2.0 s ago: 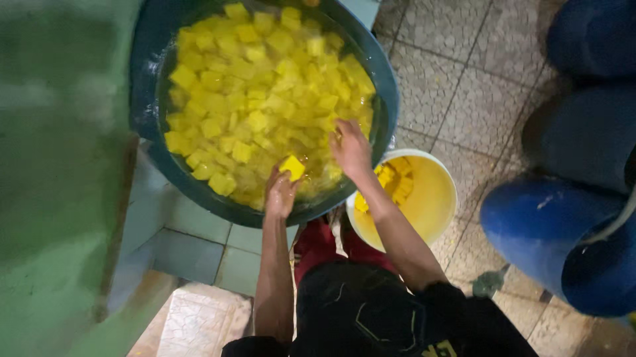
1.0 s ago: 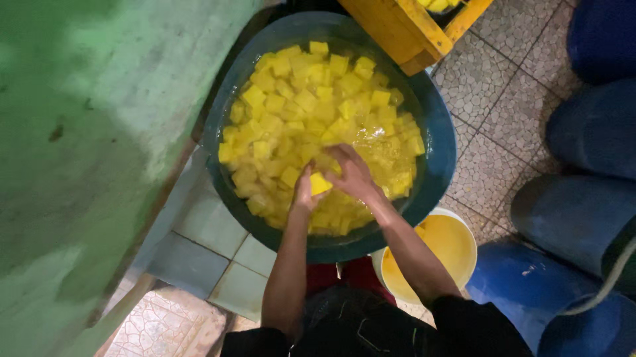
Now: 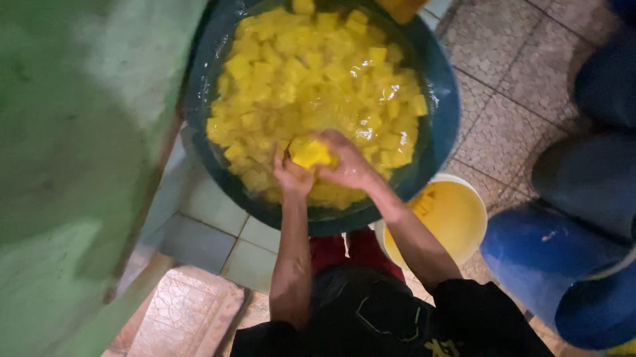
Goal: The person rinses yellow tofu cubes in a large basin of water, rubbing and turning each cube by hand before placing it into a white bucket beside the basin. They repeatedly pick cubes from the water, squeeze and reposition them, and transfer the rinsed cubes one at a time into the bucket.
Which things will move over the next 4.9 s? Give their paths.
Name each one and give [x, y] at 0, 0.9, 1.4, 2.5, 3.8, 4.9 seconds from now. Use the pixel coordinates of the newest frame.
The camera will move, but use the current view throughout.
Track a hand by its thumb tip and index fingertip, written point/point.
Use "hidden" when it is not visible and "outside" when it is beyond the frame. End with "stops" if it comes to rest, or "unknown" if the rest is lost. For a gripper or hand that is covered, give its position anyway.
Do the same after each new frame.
stack of yellow tofu cubes: [309, 152] [423, 202] hidden hidden hidden hidden
stack of yellow tofu cubes: hidden hidden hidden [293, 139] [278, 132] [405, 181]
left hand: [286, 141]/[289, 129] [379, 207]/[376, 184] [339, 186]/[330, 171] [276, 108]/[286, 103] [254, 116]/[266, 103] [403, 156]/[419, 148]
right hand: [310, 160]/[308, 124] [410, 195]/[435, 183] [433, 189]/[448, 175] [290, 116]/[294, 98] [289, 68]/[296, 34] [402, 178]/[436, 156]

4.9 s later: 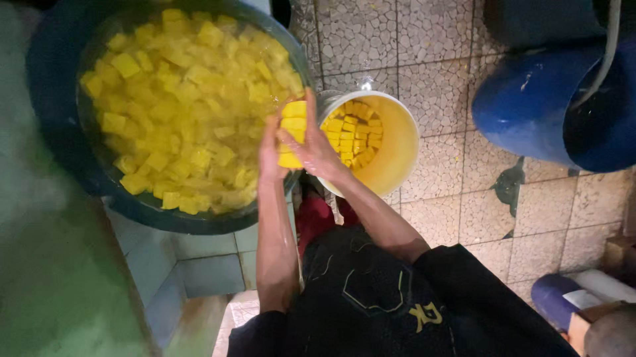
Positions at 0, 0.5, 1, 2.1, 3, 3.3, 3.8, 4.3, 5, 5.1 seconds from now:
stack of yellow tofu cubes: [293, 135] [330, 123] hidden hidden hidden hidden hidden hidden hidden hidden
stack of yellow tofu cubes: hidden hidden hidden [132, 124] [168, 121] [188, 121] [168, 108] [185, 119] [279, 126] [323, 127]
left hand: [270, 116]/[288, 97] [262, 159]/[252, 144] [157, 141]/[144, 137] [85, 107]/[98, 95] [127, 101]/[152, 89] [164, 106]/[173, 92] [126, 99]/[140, 74] [141, 110]/[158, 86] [236, 107]/[275, 86] [284, 97]/[304, 83]
right hand: [286, 135]/[309, 94] [323, 130]/[335, 112] [304, 99]/[304, 84] [100, 78]/[101, 61] [133, 70]/[114, 40] [162, 68]/[152, 45] [168, 44]/[168, 15] [195, 67]/[192, 43] [275, 148]/[273, 98] [319, 129]/[316, 94]

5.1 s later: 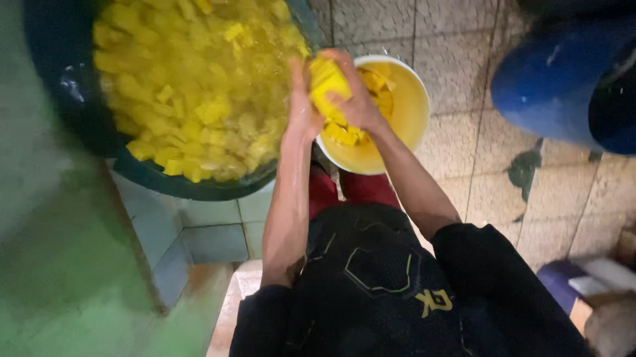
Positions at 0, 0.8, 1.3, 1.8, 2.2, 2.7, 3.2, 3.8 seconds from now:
stack of yellow tofu cubes: hidden hidden [231, 76] [216, 76] [208, 78] [222, 95] [210, 92] [184, 146]
left hand: [289, 52]/[311, 40] [253, 64]/[223, 46] [232, 68]/[215, 50] [185, 42]/[197, 38] [180, 59]/[196, 44] [214, 73]/[202, 66] [179, 79]/[191, 72] [158, 139]/[156, 121]
right hand: [325, 88]/[323, 51] [338, 89]/[350, 94] [216, 31]/[231, 8] [209, 10]/[223, 6] outside outside [222, 68]/[218, 46] [212, 120]/[203, 100]

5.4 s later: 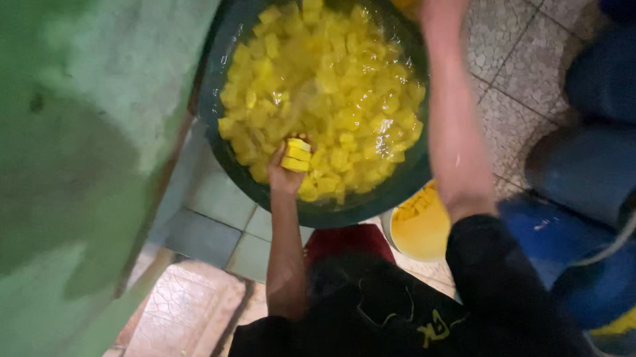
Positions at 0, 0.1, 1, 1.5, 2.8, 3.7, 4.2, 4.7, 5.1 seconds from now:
stack of yellow tofu cubes: [296, 155] [294, 154] [306, 165] [294, 161] [304, 162] [414, 204] hidden hidden hidden
left hand: [280, 133]/[294, 121] [278, 134]/[292, 119] [280, 136]/[295, 130] [276, 145]/[295, 134] [276, 148]/[294, 134] [383, 193]/[379, 176] [322, 180]/[313, 170] [337, 144]/[336, 124] [337, 145]/[324, 133]

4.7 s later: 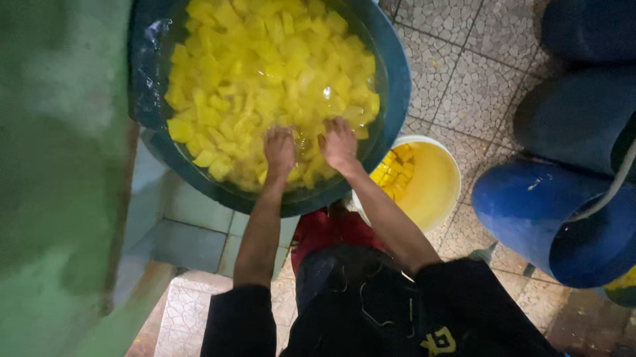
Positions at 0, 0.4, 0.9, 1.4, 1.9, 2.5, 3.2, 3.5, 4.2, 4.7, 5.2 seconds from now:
stack of yellow tofu cubes: hidden [287, 146] [308, 141] [307, 136] [279, 142] [301, 154] [401, 173] hidden hidden hidden hidden
stack of yellow tofu cubes: hidden hidden hidden hidden hidden hidden hidden hidden hidden [297, 148] [288, 125]
left hand: [298, 131]/[292, 111] [294, 132]/[281, 121] [297, 107]/[312, 115] [283, 109]/[301, 106] [275, 123]/[277, 113] [270, 131]/[294, 122] [341, 196]/[341, 178] [299, 195]/[298, 182] [329, 144]/[329, 138] [295, 123]/[299, 126] [284, 97]/[281, 98]
right hand: [324, 135]/[330, 123] [306, 140]/[315, 132] [343, 126]/[350, 107] [310, 117]/[318, 96] [287, 122]/[286, 104] [304, 163]/[307, 138] [392, 187]/[397, 168] [400, 169]/[404, 157] [331, 117]/[335, 102] [308, 94]/[320, 87] [307, 107]/[321, 103]

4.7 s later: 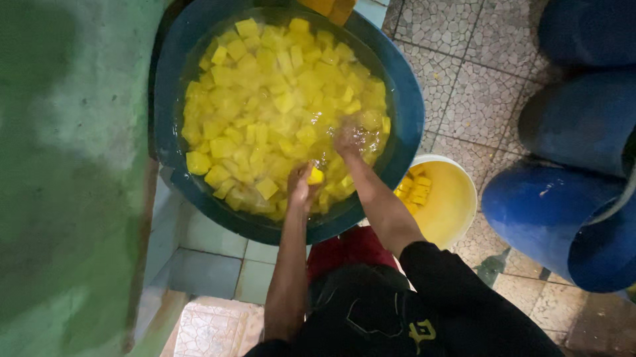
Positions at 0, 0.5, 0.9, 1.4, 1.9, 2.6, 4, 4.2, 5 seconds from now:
stack of yellow tofu cubes: [315, 176] [305, 153] [316, 169] [317, 183] [331, 170] [311, 192] [308, 169] [324, 163] [413, 199]
left hand: [312, 152]/[315, 153] [301, 128]/[296, 127] [296, 129]/[314, 126] [298, 153]/[324, 150] [313, 155]/[323, 144] [298, 177]/[312, 155] [288, 152]/[295, 141] [292, 152]/[313, 137] [401, 210]/[392, 190]
right hand: [321, 121]/[332, 113] [321, 133]/[334, 128] [321, 136]/[326, 145] [332, 120]/[349, 98] [347, 162]/[355, 146] [331, 88]/[349, 71] [322, 172]/[319, 147] [330, 184]/[329, 165] [417, 182]/[413, 173]

